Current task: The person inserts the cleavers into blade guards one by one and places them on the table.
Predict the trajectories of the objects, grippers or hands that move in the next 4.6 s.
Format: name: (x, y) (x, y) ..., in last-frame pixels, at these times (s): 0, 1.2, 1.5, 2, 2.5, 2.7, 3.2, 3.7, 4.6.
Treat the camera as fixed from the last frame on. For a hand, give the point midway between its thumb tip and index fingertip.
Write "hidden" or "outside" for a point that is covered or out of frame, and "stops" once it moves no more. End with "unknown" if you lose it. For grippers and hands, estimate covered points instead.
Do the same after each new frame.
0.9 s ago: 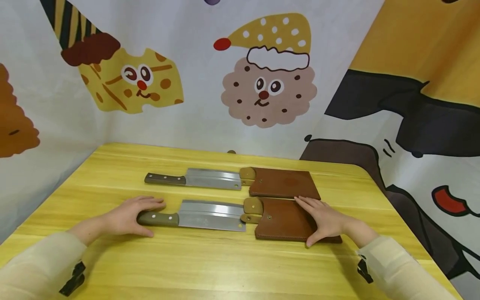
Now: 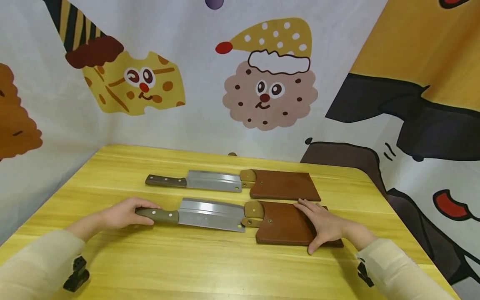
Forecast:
cleaver with olive wooden handle: (193, 215) (194, 197) (197, 196) (201, 197) (203, 198) (205, 199) (212, 199) (220, 198) (230, 200)
brown leather blade guard: (293, 223) (301, 219) (299, 216) (298, 215) (297, 214) (296, 214) (294, 213) (288, 211) (280, 209)
left hand: (159, 217) (158, 201) (160, 197) (166, 198) (168, 199) (170, 199) (177, 199) (187, 198) (198, 203)
right hand: (301, 226) (305, 222) (303, 220) (303, 217) (301, 217) (300, 217) (297, 215) (292, 213) (282, 211)

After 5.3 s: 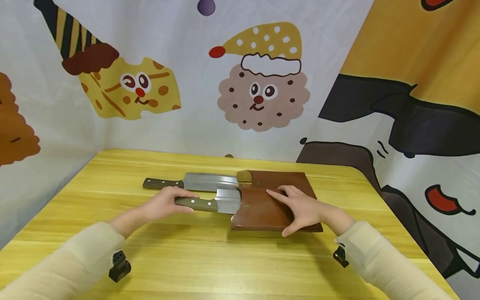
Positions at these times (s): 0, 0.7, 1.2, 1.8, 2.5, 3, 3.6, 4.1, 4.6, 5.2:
cleaver with olive wooden handle: (227, 203) (210, 210) (215, 211) (217, 224) (213, 227) stops
brown leather blade guard: (275, 209) (257, 213) (262, 215) (264, 225) stops
cleaver with dark wooden handle: (194, 182) (194, 182) (194, 182) (194, 182) (194, 182) (194, 182) (196, 180) (195, 180) (194, 174) (201, 174)
left hand: (196, 205) (210, 211) (217, 214) (217, 227) (192, 186) (175, 178) (171, 187) (171, 187) (168, 182) (174, 178)
right hand: (276, 212) (260, 216) (265, 217) (266, 228) (281, 186) (280, 183) (279, 187) (277, 186) (282, 186) (282, 184)

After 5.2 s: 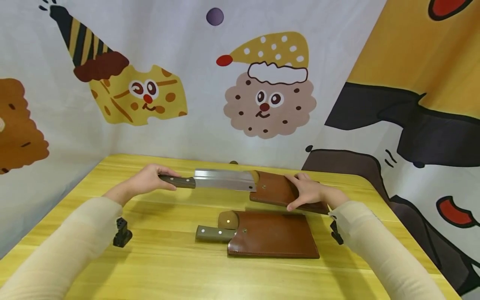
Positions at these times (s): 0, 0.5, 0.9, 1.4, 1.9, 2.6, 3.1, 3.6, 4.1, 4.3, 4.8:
cleaver with dark wooden handle: (207, 180) (205, 178) (201, 178) (201, 179) (214, 181) (231, 182) (221, 185) (221, 186) (219, 187) (219, 188) (219, 183)
brown leather blade guard: (286, 191) (288, 190) (288, 190) (286, 191) (281, 189) (274, 189) (267, 190) (267, 190) (266, 191) (263, 190) (263, 187)
left hand: (179, 183) (177, 182) (172, 181) (172, 183) (186, 184) (206, 184) (215, 185) (216, 185) (214, 188) (221, 190) (222, 186)
right hand: (288, 191) (291, 190) (289, 191) (287, 191) (283, 189) (274, 189) (268, 189) (267, 189) stops

